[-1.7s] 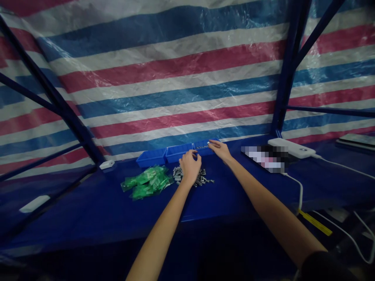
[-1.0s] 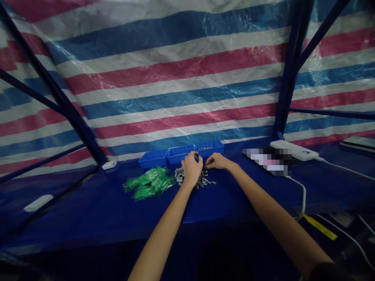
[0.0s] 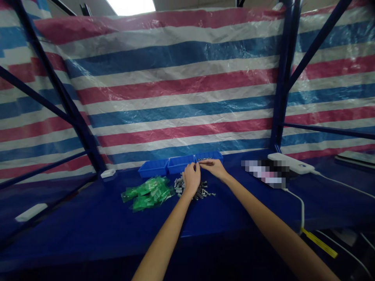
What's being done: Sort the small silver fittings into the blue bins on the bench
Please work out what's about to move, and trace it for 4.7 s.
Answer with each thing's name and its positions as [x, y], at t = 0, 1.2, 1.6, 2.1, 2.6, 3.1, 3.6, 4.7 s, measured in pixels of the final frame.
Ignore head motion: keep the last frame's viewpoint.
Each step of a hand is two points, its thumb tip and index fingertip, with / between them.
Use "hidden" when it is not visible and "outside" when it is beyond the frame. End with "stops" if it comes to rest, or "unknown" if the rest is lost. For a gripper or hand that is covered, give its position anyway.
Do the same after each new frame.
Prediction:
right hand: [200, 165]/[199, 163] [211, 163]/[210, 165] [201, 180]/[197, 174] [208, 187]/[200, 181] [207, 184]/[201, 180] [207, 185]/[202, 183] [207, 183]/[201, 182] [202, 163]/[201, 163]

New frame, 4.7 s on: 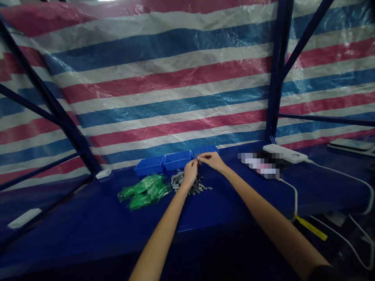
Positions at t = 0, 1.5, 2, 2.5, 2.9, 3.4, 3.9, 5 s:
small silver fitting: [196, 159] [190, 160] [195, 156] [195, 156] [204, 154] hidden hidden hidden
left hand: [196, 158]/[201, 164] [192, 158]/[194, 160] [194, 156]/[195, 164] [195, 156]/[198, 163] [208, 167]/[204, 169] [206, 176]/[208, 176] [203, 176]/[204, 175] [191, 158]/[192, 158]
right hand: [198, 159]/[197, 159] [199, 176]/[195, 173] [197, 157]/[196, 154] [197, 156]/[196, 156] [204, 153]/[205, 154] [203, 152]/[201, 149] [202, 170]/[201, 170] [204, 156]/[204, 158]

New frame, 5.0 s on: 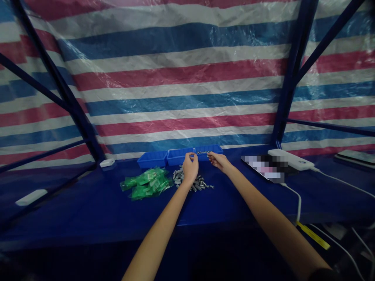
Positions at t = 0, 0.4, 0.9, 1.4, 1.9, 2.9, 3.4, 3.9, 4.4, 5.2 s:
small silver fitting: [193, 156] [189, 156] [190, 156] [192, 157] [194, 158] [197, 153] [199, 153] [193, 157] [193, 155] [204, 156]
small silver nut: hidden hidden hidden hidden hidden hidden [201, 154] [207, 165] [208, 164] [207, 155]
left hand: [195, 155]/[195, 155] [191, 154]/[193, 154] [193, 155]/[195, 155] [194, 155]/[197, 157] [196, 157]/[198, 158] [197, 153]/[201, 159] [197, 153]/[201, 160] [189, 153]/[193, 155] [191, 153]/[195, 155] [206, 159]/[204, 156]
right hand: [207, 154]/[208, 156] [200, 166]/[198, 160] [212, 193]/[201, 177] [203, 182]/[202, 177] [206, 173]/[204, 169] [199, 154]/[198, 155] [201, 151]/[200, 154] [210, 150]/[210, 146] [209, 166]/[208, 165] [204, 154]/[204, 158]

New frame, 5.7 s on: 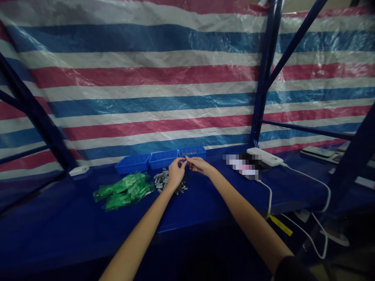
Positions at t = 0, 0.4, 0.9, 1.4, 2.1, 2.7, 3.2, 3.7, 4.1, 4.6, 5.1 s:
small silver fitting: [185, 159] [181, 159] [175, 159] [169, 157] [182, 159] [169, 157] [172, 158] [176, 160] [176, 160] [180, 159] [182, 160]
left hand: [187, 161]/[187, 160] [183, 159]/[183, 158] [176, 157]/[179, 157] [171, 156]/[174, 155] [182, 158]/[186, 166] [168, 156]/[172, 157] [171, 156]/[174, 157] [179, 159]/[180, 160] [179, 159]/[181, 161] [182, 158]/[182, 164] [181, 161]/[183, 166]
right hand: [185, 157]/[187, 162] [187, 159]/[187, 161] [184, 161]/[183, 156] [183, 172]/[182, 170] [183, 159]/[182, 158] [180, 169]/[176, 163] [185, 169]/[177, 166] [190, 169]/[187, 167] [192, 172]/[189, 169] [185, 161]/[185, 158] [182, 163]/[183, 156]

